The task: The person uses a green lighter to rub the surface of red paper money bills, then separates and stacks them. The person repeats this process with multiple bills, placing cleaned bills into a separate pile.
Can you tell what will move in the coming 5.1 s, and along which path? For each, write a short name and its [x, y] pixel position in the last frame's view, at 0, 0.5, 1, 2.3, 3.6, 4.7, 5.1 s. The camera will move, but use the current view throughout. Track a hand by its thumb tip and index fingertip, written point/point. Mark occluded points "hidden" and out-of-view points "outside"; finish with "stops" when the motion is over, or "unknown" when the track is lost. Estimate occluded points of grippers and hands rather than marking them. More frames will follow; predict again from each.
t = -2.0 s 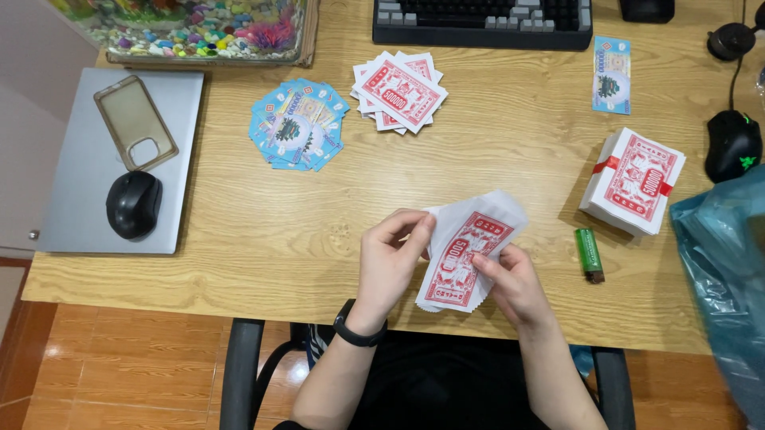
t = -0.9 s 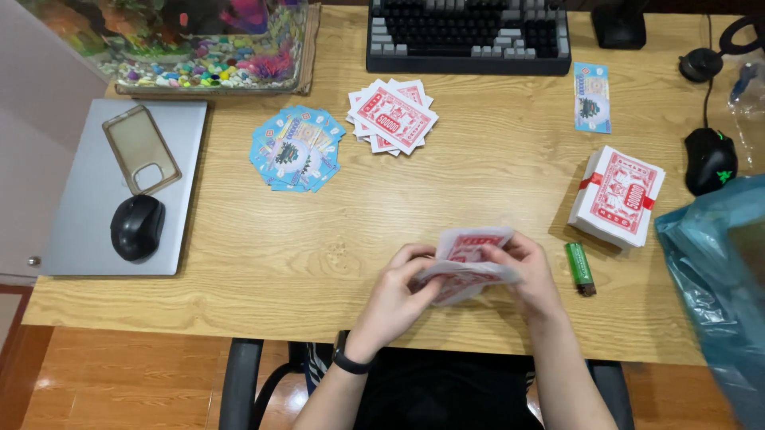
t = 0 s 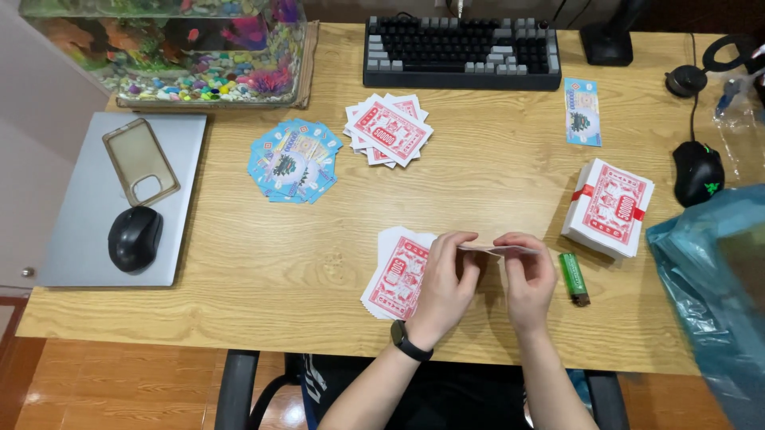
stack of red paper bills: [397, 275] [397, 275] [397, 275] [397, 275] [406, 289] [436, 318] [440, 240]
thin bunch of red paper bills: [497, 248] [505, 256] [431, 221] [386, 120] stops
left hand: [466, 260]/[476, 235] [477, 268]/[487, 259] [414, 220]/[414, 212] [385, 131]/[381, 136] [400, 264]/[401, 251] [424, 368]/[437, 320] [431, 279]/[435, 242]
right hand: [509, 249]/[508, 243] [510, 249]/[508, 250] [475, 251]/[468, 249] [486, 207]/[476, 201] [478, 219]/[466, 220] [471, 234]/[462, 235] [463, 261]/[444, 225]

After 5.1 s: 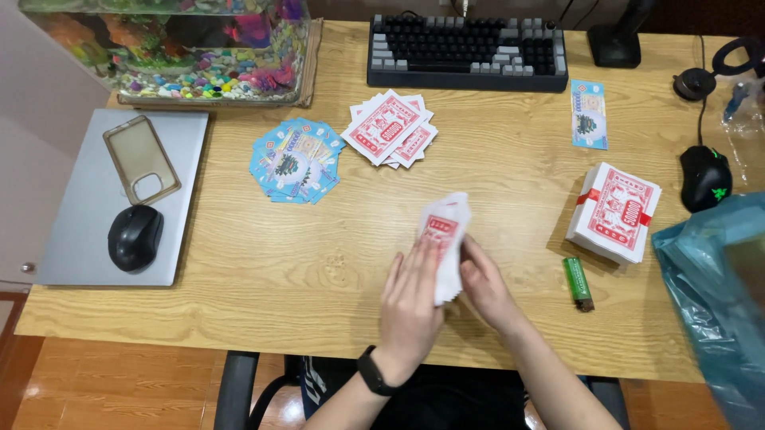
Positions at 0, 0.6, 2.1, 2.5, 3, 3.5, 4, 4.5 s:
stack of red paper bills: [442, 245] [483, 260] [473, 264] [470, 262] [455, 292] [438, 296] stops
thin bunch of red paper bills: hidden hidden hidden hidden [465, 246] [487, 226] [481, 219] [471, 221]
left hand: [432, 283]/[436, 246] [434, 236]/[410, 206] [427, 230]/[418, 210] [450, 259]/[451, 247] [452, 275]/[454, 263] [441, 255]/[421, 205] [457, 232]/[459, 208] [456, 225]/[457, 214]
right hand: [464, 266]/[445, 228] [490, 242]/[489, 241] [478, 247]/[481, 244] [511, 232]/[474, 227] [477, 241]/[474, 231] [506, 221]/[508, 214] [491, 221]/[488, 213] [488, 220]/[480, 213]

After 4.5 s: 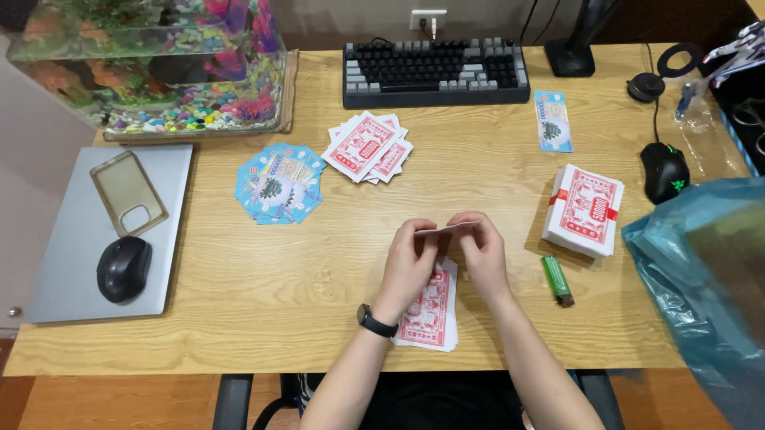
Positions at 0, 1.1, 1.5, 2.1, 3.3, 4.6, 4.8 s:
stack of red paper bills: [427, 308] [427, 308] [427, 308] [434, 300] [429, 283] [431, 281] [433, 278]
thin bunch of red paper bills: [446, 231] [388, 133] [365, 144] stops
left hand: [434, 236]/[434, 226] [363, 245]/[368, 244] [360, 250]/[367, 248] [442, 335]/[433, 324] [397, 240]/[403, 237] [405, 249]/[411, 237] [416, 255]/[416, 247]
right hand: [464, 229]/[456, 223] [403, 155]/[410, 157] [375, 163]/[381, 167] [435, 274]/[443, 253] [438, 260]/[439, 256] [430, 262]/[441, 267] [436, 266]/[444, 268]

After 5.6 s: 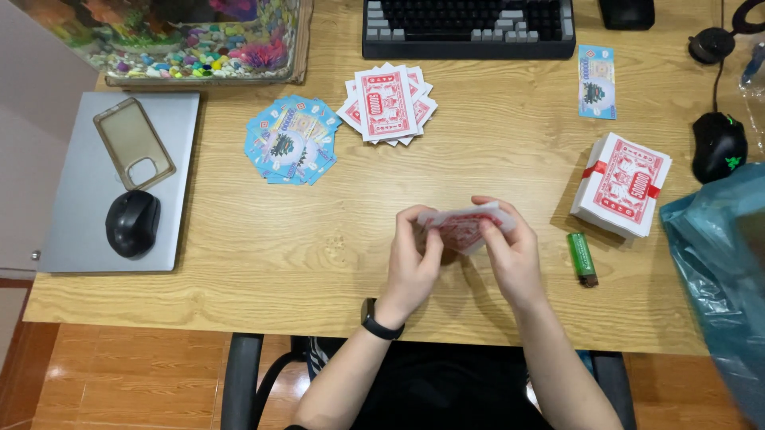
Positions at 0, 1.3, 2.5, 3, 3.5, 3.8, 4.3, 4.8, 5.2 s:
stack of red paper bills: [464, 227] [438, 228] [385, 94] [389, 100] stops
red bill bundle with red band: [628, 183] [628, 183] [628, 183] [628, 183] [628, 183] [628, 178] [609, 185] [456, 217] [464, 233]
left hand: [436, 230]/[432, 211] [423, 240]/[423, 210] [425, 254]/[416, 224] [427, 254]/[418, 223] [435, 256]/[427, 228] [438, 259]/[434, 230] [444, 254]/[447, 231] [463, 245]/[458, 202] [475, 247]/[461, 213]
right hand: [484, 220]/[479, 200] [449, 243]/[440, 214] [410, 89]/[415, 90] [437, 96]/[434, 104] [574, 129]/[582, 125] [588, 184]/[637, 150] [593, 190]/[611, 150] [464, 257]/[461, 205] [473, 245]/[469, 199]

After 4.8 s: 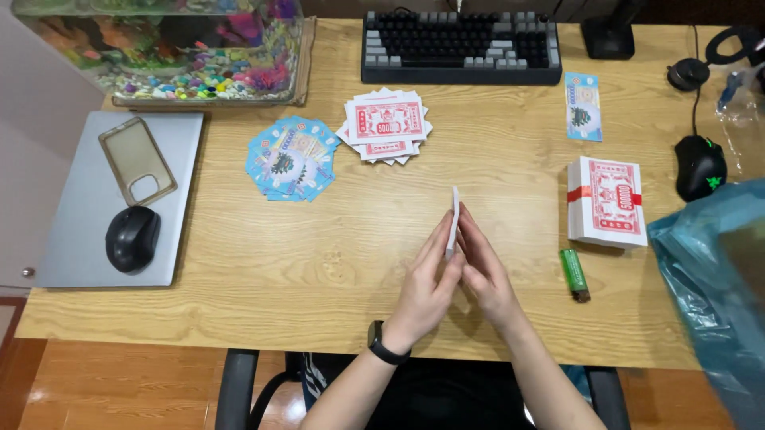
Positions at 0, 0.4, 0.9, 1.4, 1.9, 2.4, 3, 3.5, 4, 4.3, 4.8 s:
red bill bundle with red band: [453, 227] [461, 244] [462, 242] [460, 229] [453, 226] [445, 220] [457, 226] [458, 227] [448, 240] [445, 245] [443, 252]
left hand: [460, 255]/[455, 214] [472, 258]/[458, 225] [468, 250]/[461, 234] [476, 258]/[478, 252] [475, 258]/[472, 253] [465, 251]/[466, 246] [456, 244]/[443, 208] [459, 243]/[463, 234] [452, 242]/[460, 225] [445, 246]/[452, 233] [436, 225]/[451, 217]
right hand: [461, 267]/[458, 217] [470, 256]/[465, 212] [474, 254]/[468, 219] [483, 255]/[465, 264] [488, 262]/[474, 248] [473, 254]/[472, 234] [462, 250]/[459, 238] [462, 243]/[465, 213] [470, 246]/[461, 226] [444, 251]/[455, 236] [470, 234]/[455, 263]

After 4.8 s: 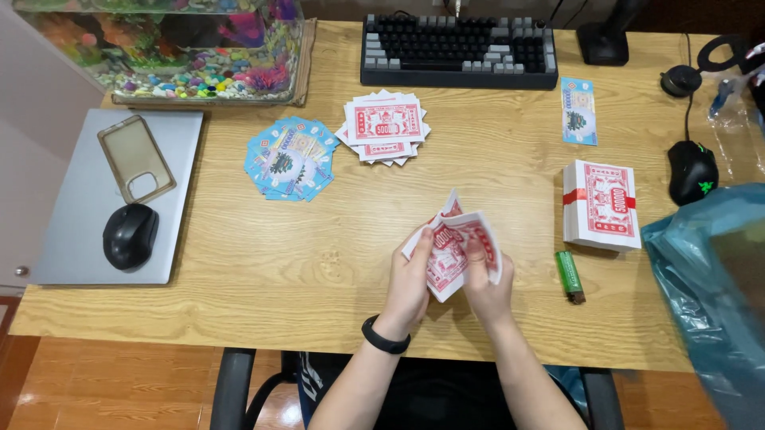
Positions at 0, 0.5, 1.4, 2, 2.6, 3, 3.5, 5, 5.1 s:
red bill bundle with red band: [440, 251] [397, 237] [451, 267] [447, 273] [424, 272] [426, 274] [429, 280] [425, 317] [420, 313]
unbanded packet of red paper bills: [475, 242] [526, 227] [494, 240] stops
green lighter: [569, 276] [569, 276] [569, 276] [569, 276] [561, 266] [530, 259] [509, 240] [431, 309] [426, 308]
left hand: [432, 225]/[448, 218] [368, 225]/[374, 221] [439, 254]/[450, 240] [424, 235]/[452, 231] [397, 244]/[443, 232] [403, 248]/[444, 233] [407, 257]/[448, 241] [424, 291]/[462, 282] [428, 289]/[459, 266]
right hand: [466, 234]/[452, 262] [540, 218]/[547, 206] [454, 262]/[457, 261] [448, 267]/[438, 264] [556, 282]/[549, 262] [510, 266]/[516, 241] [503, 244]/[498, 225] [429, 321]/[432, 300] [426, 318]/[426, 295]

